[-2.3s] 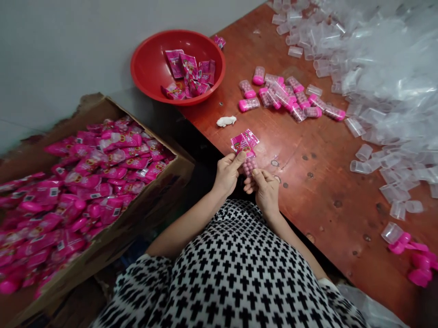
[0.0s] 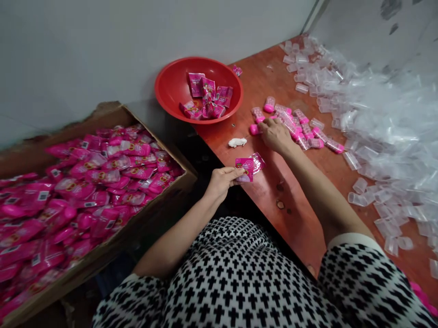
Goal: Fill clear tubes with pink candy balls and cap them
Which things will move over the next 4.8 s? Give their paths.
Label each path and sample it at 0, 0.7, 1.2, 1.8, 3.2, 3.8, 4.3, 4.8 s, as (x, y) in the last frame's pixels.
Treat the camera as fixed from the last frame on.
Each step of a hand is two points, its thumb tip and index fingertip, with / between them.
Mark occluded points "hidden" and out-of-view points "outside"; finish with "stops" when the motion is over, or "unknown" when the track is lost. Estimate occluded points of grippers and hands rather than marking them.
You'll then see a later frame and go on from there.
clear candy tube with pink cap: (258, 128) (268, 170) (267, 180) (276, 191) (273, 189) (279, 190) (275, 189) (269, 189)
pink printed wrapper sleeve: (244, 169) (241, 162) (247, 164) (247, 168) (269, 170) (275, 170) (269, 169) (265, 177)
left hand: (246, 169)/(244, 173) (240, 155)/(239, 160) (251, 160)/(251, 164) (248, 163)/(248, 165) (275, 176)/(269, 177) (282, 184)/(277, 187) (280, 183)/(274, 186) (273, 189)/(268, 191)
right hand: (264, 131)/(258, 126) (269, 177)/(273, 175) (268, 190)/(273, 185) (282, 191)/(274, 182) (268, 194)/(270, 192) stops

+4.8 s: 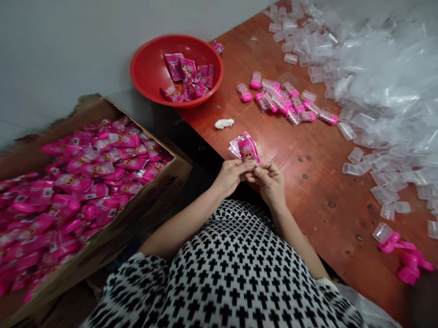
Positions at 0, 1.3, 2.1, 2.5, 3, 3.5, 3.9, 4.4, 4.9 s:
clear candy tube with pink cap: (328, 118) (328, 118) (328, 118) (328, 118) (320, 111) (334, 124) (267, 169) (257, 166) (261, 165)
pink printed wrapper sleeve: hidden hidden (244, 143) (238, 140) (233, 149) (237, 149) (238, 146) (248, 146) (259, 146)
stack of flat pink wrappers: (237, 146) (237, 146) (237, 146) (256, 140) (243, 145) stops
left hand: (256, 161)/(254, 166) (243, 145)/(243, 136) (253, 149)/(251, 150) (241, 140)/(238, 146) (237, 144)/(233, 146) (239, 149)/(237, 149) (237, 141)/(238, 144) (253, 144)/(252, 152) (265, 158)/(260, 166)
right hand: (255, 169)/(258, 167) (257, 162)/(258, 166) (253, 144)/(257, 136) (252, 135)/(255, 131) (323, 104)/(328, 107) (329, 121)/(333, 118) (270, 165)/(268, 165) (257, 168)/(256, 172) (261, 168)/(257, 171)

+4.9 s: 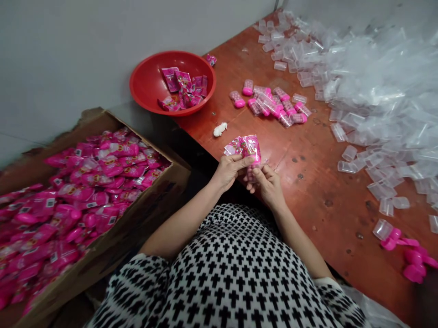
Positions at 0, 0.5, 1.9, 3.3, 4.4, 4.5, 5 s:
pink printed wrapper sleeve: (250, 148) (252, 147) (240, 149) hidden hidden hidden hidden
clear candy tube with pink cap: (298, 118) (298, 118) (298, 118) (298, 118) (279, 147) (277, 150) (254, 167)
pink printed wrapper sleeve: hidden hidden hidden (246, 150) (235, 153) (237, 153) (242, 150)
left hand: (257, 159)/(253, 167) (258, 159)/(255, 164) (250, 161)/(250, 165) (247, 156)/(242, 141) (234, 150)/(235, 151) (235, 148)/(235, 150) (246, 148)/(246, 153)
right hand: (254, 169)/(251, 172) (254, 169)/(254, 169) (258, 170)/(256, 168) (253, 143)/(258, 138) unknown

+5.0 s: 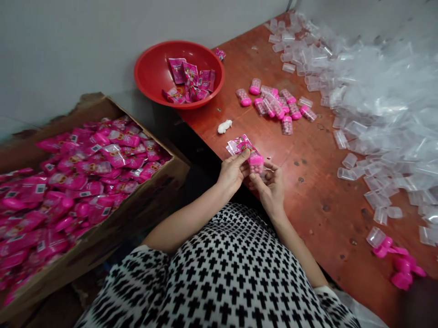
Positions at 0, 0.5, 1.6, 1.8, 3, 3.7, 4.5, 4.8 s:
clear candy tube with pink cap: (257, 168) (257, 166) (254, 165) (244, 164) hidden hidden hidden hidden
pink printed wrapper sleeve: (246, 149) (253, 149) (252, 156) (241, 154) hidden hidden hidden hidden
clear candy tube with pink cap: (287, 125) (287, 125) (287, 125) (287, 125) (287, 125) (287, 125) (288, 129) (249, 165)
pink printed wrapper sleeve: hidden hidden hidden hidden (236, 143) (227, 150) (227, 147) (231, 144)
left hand: (251, 148)/(250, 153) (260, 158)/(258, 161) (260, 168)/(258, 174) (246, 164)/(245, 168) (235, 146)/(233, 142) (230, 148)/(228, 154) (225, 143)/(226, 146) (231, 141)/(233, 144)
right hand: (253, 175)/(264, 165) (254, 175)/(267, 163) (255, 171)/(262, 167) (247, 168)/(253, 164) (239, 143)/(248, 135) (241, 142)/(245, 135) (282, 132)/(283, 137) (246, 169)/(248, 175)

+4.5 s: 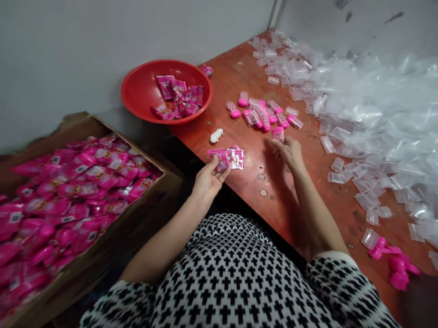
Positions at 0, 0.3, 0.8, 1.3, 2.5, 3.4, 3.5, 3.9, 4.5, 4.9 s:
clear candy tube with pink cap: (278, 138) (238, 179) (240, 175) (242, 173) hidden hidden hidden hidden hidden hidden
pink printed wrapper sleeve: (220, 159) (224, 157) (233, 155) (238, 156) hidden hidden hidden hidden hidden hidden
clear candy tube with pink cap: (264, 120) (264, 120) (264, 120) (264, 120) (264, 120) (264, 120) (264, 120) (264, 120) (272, 124) (264, 159)
pink printed wrapper sleeve: hidden hidden hidden hidden hidden (228, 159) (220, 160) (218, 160) (218, 158) (225, 157)
left hand: (217, 156)/(218, 159) (223, 154)/(225, 157) (240, 160)/(238, 165) (245, 166)/(243, 171) (218, 161)/(215, 149) (228, 159)/(228, 162) (223, 159)/(223, 163) (221, 160)/(219, 164) (216, 160)/(216, 161) (225, 156)/(225, 158)
right hand: (272, 142)/(274, 146) (239, 182)/(242, 187) (237, 180)/(239, 185) (238, 181)/(239, 185) (250, 164)/(249, 169) (236, 153)/(243, 145) (236, 153)/(243, 144) (250, 146)/(249, 142) (273, 121)/(270, 118) (265, 164)/(270, 165)

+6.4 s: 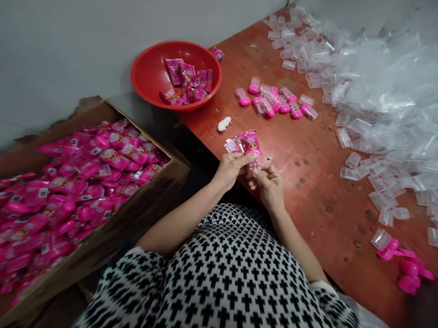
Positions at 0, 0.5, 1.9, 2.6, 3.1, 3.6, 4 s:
pink printed wrapper sleeve: (250, 144) (247, 151) (246, 149) (248, 155) hidden hidden hidden
stack of flat pink wrappers: (233, 145) (233, 145) (233, 145) (233, 145) (233, 145) (245, 146) (245, 148)
left hand: (259, 154)/(254, 163) (256, 163)/(252, 169) (252, 156)/(251, 161) (254, 168)/(253, 175) (132, 144)/(167, 131) (250, 157)/(253, 154) (251, 157)/(252, 151)
right hand: (254, 169)/(258, 169) (268, 157)/(266, 149) (253, 171)/(256, 172) (254, 171)/(258, 171) (252, 161)/(255, 166) (261, 150)/(263, 154) (262, 151)/(262, 153)

